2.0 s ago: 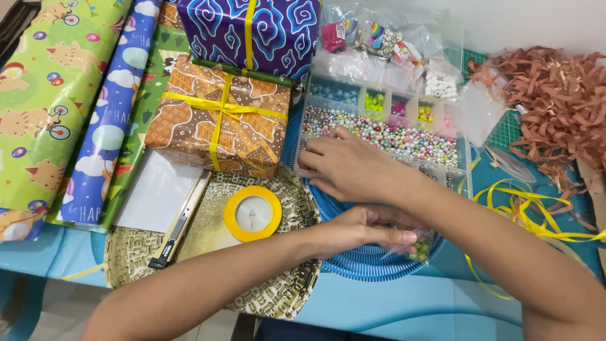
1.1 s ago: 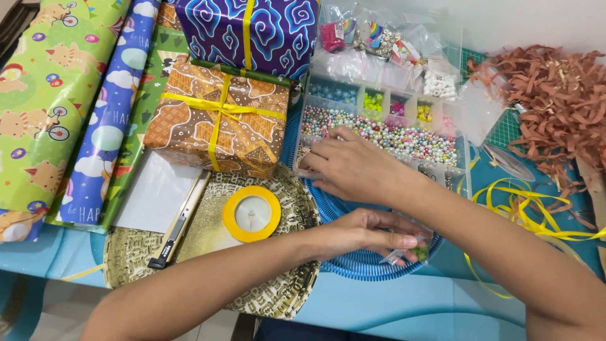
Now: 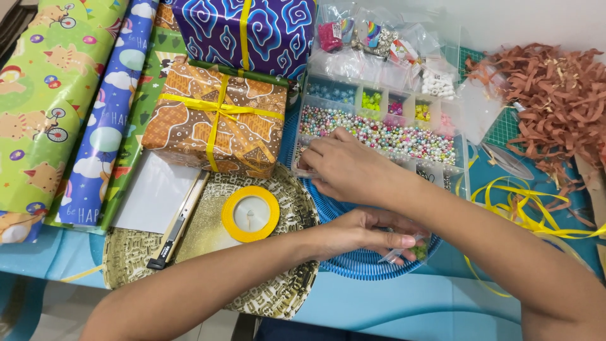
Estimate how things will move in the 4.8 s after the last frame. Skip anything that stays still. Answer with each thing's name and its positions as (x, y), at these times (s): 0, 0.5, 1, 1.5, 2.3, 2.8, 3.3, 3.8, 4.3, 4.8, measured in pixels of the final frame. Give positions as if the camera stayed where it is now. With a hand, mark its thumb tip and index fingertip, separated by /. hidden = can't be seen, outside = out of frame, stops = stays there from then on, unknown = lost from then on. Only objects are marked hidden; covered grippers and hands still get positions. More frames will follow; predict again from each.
right hand: (314, 180)/(308, 163) (312, 180)/(306, 163) (312, 183)/(313, 168) (313, 182)/(307, 163) (314, 182)/(309, 171) (313, 183)/(308, 169) (311, 189)/(301, 169) (314, 183)/(312, 171) (309, 175)/(307, 167) (423, 217)/(420, 206)

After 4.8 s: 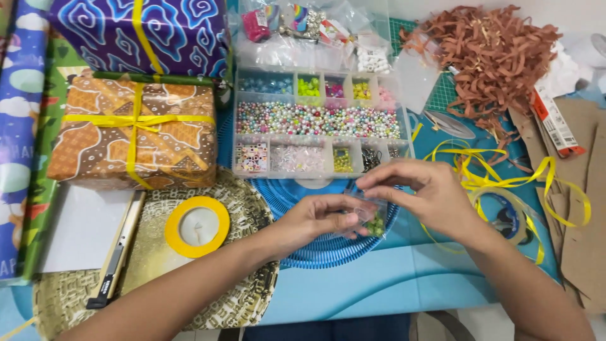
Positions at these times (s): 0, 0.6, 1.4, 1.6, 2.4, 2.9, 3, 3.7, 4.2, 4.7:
small clear bag of letter beads: (348, 227) (358, 221) (363, 217) (363, 217) (361, 218) (356, 223) (354, 225) (348, 228) stops
right hand: (367, 195)/(363, 185) (380, 208)/(369, 206) (382, 206)/(369, 206) (382, 206)/(371, 200) (378, 209)/(366, 200) (368, 183)/(359, 169) (330, 179)/(316, 156) (255, 178)/(247, 161) (256, 179)/(251, 161) (261, 178)/(252, 159)

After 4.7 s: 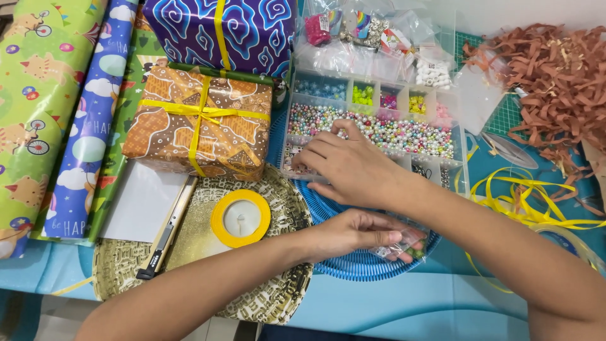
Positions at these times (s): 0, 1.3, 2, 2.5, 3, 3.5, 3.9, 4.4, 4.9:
right hand: (307, 183)/(301, 163) (301, 179)/(305, 167) (294, 179)/(308, 168) (295, 174)/(310, 168) (287, 176)/(304, 169) (309, 185)/(303, 169) (301, 180)/(301, 163) (302, 185)/(305, 165) (308, 191)/(310, 174)

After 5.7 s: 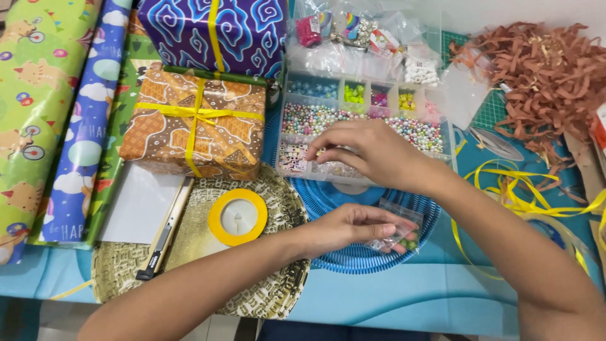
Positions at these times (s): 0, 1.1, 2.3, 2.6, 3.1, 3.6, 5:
small clear bag of green beads: (404, 230) (417, 238) (415, 238) (415, 238) (421, 227) (410, 231) (405, 229)
small clear bag of letter beads: (384, 242) (392, 234) (395, 231) (395, 231) (396, 229) (394, 235) (388, 242)
right hand: (315, 161)/(309, 158) (407, 220)/(396, 203) (417, 216)/(387, 199) (419, 216)/(387, 197) (439, 214)/(433, 200) (421, 206)/(419, 200) (301, 186)/(291, 168)

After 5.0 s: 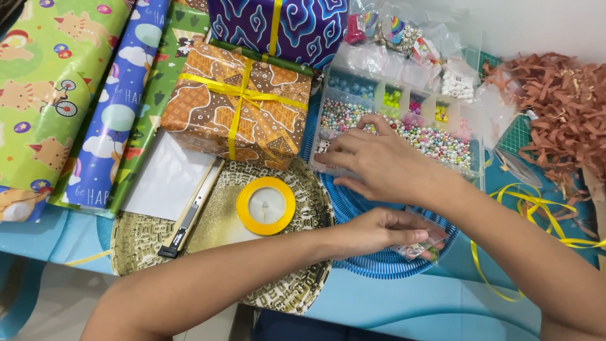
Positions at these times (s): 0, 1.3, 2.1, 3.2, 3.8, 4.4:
right hand: (334, 181)/(326, 162) (328, 175)/(332, 161) (315, 170)/(331, 163) (331, 175)/(334, 163) (338, 181)/(338, 169) (434, 200)/(431, 200)

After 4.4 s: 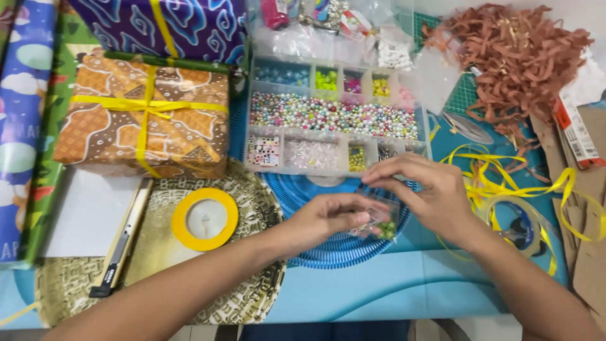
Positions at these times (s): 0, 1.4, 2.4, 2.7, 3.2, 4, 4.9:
small clear bag of green beads: (383, 220) (389, 214) (394, 222) (394, 225) (395, 222) (398, 222) (390, 224)
small clear bag of letter beads: (366, 225) (372, 222) (382, 211) (375, 212) (380, 205) (388, 208) (367, 216)
left hand: (370, 217)/(386, 205) (373, 221)/(386, 209) (374, 235)/(385, 210) (371, 228)/(377, 215) (369, 220)/(373, 218) (372, 211)/(382, 219) (375, 234)/(377, 219)
right hand: (372, 183)/(368, 184) (385, 225)/(381, 212) (408, 197)/(402, 194) (392, 207)/(391, 201) (399, 200)/(399, 194) (404, 204)/(399, 199) (388, 209)/(384, 207)

